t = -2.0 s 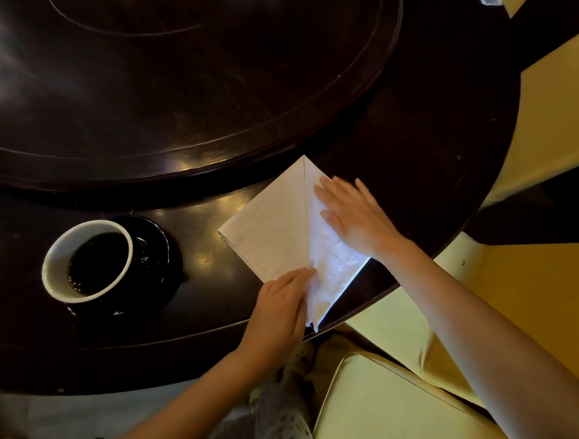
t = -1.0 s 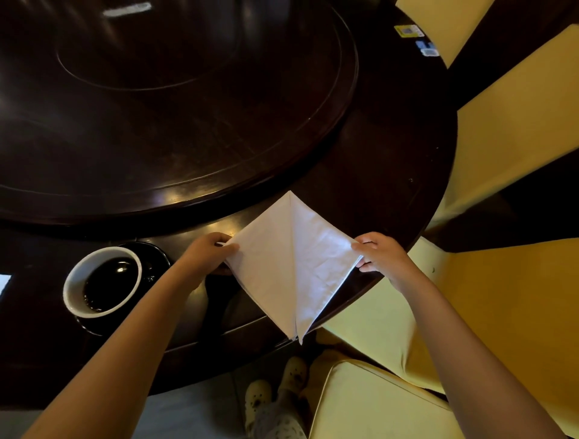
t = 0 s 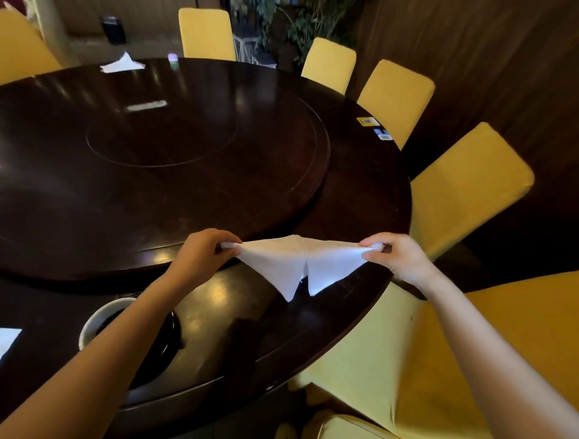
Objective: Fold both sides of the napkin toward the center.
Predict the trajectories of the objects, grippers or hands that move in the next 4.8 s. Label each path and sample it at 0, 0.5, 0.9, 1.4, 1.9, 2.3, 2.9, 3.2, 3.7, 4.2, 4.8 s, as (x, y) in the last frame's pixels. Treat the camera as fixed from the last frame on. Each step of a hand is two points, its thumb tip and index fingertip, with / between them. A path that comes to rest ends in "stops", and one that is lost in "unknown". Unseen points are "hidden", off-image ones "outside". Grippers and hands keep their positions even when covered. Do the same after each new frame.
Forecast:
white cloth napkin: (301, 259) (302, 305) (293, 308) (293, 304) (293, 305) (293, 305) (291, 306) (285, 307) (291, 308) (286, 312) (288, 314)
left hand: (237, 245)/(240, 238) (234, 270)/(237, 271) (239, 285)/(239, 283) (288, 355)/(287, 335) (292, 351)/(291, 339) (294, 341)/(290, 339) (297, 347)/(292, 347) (294, 348)/(290, 347) (292, 351)/(289, 350) (284, 352)/(280, 354) (284, 356)/(279, 355)
right hand: (364, 253)/(359, 246) (353, 278)/(350, 282) (338, 284)/(345, 289) (298, 351)/(304, 334) (296, 340)/(300, 335) (299, 338)/(299, 335) (322, 304)/(314, 300) (286, 320)/(286, 291) (356, 299)/(351, 289) (353, 315)/(350, 309) (348, 315)/(354, 317)

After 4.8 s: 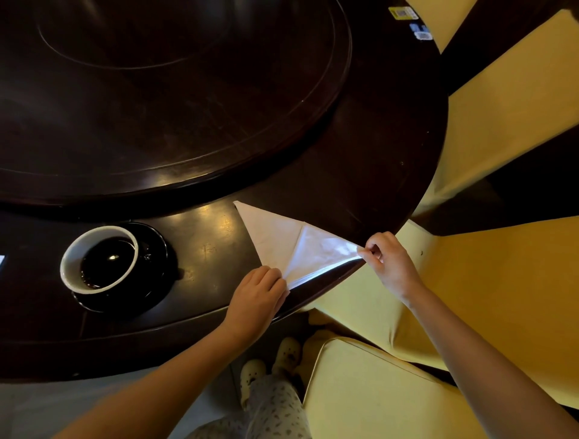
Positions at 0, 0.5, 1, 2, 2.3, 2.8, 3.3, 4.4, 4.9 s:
white cloth napkin: (294, 247) (298, 254) (302, 252) (282, 234) (280, 239) (272, 242) (281, 239) (275, 223) (285, 226)
left hand: (288, 290)/(284, 289) (277, 290)/(274, 286) (280, 289)/(279, 287) (267, 272)/(263, 282) (266, 277)/(259, 284) (268, 275)/(261, 284) (266, 278)/(259, 285) (296, 282)/(274, 256) (296, 274)/(279, 242)
right hand: (361, 250)/(367, 252) (364, 275)/(369, 279) (373, 273)/(369, 270) (264, 186)/(259, 188) (262, 190)/(263, 183) (259, 223)/(262, 193) (266, 203)/(267, 178) (286, 242)/(274, 218) (304, 216)/(303, 213)

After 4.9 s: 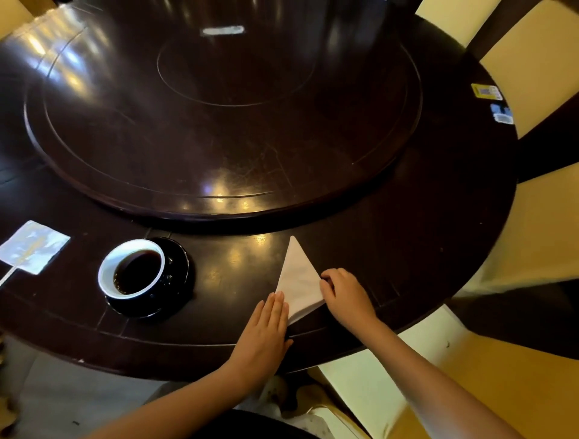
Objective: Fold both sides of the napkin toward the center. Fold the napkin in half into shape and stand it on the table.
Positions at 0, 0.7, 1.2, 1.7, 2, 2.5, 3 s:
white cloth napkin: (299, 282) (252, 275) (209, 288) (218, 291) (226, 292) (234, 295) (232, 295)
left hand: (296, 335)/(289, 297) (248, 316)/(242, 314) (202, 330)/(193, 329) (206, 335)/(197, 332) (212, 339)/(202, 334) (214, 339)/(201, 341) (213, 362)/(209, 349)
right hand: (320, 278)/(321, 273) (253, 268)/(256, 277) (217, 272)/(216, 276) (251, 275)/(235, 253) (250, 275)/(245, 275) (277, 266)/(271, 265) (228, 251)/(233, 257)

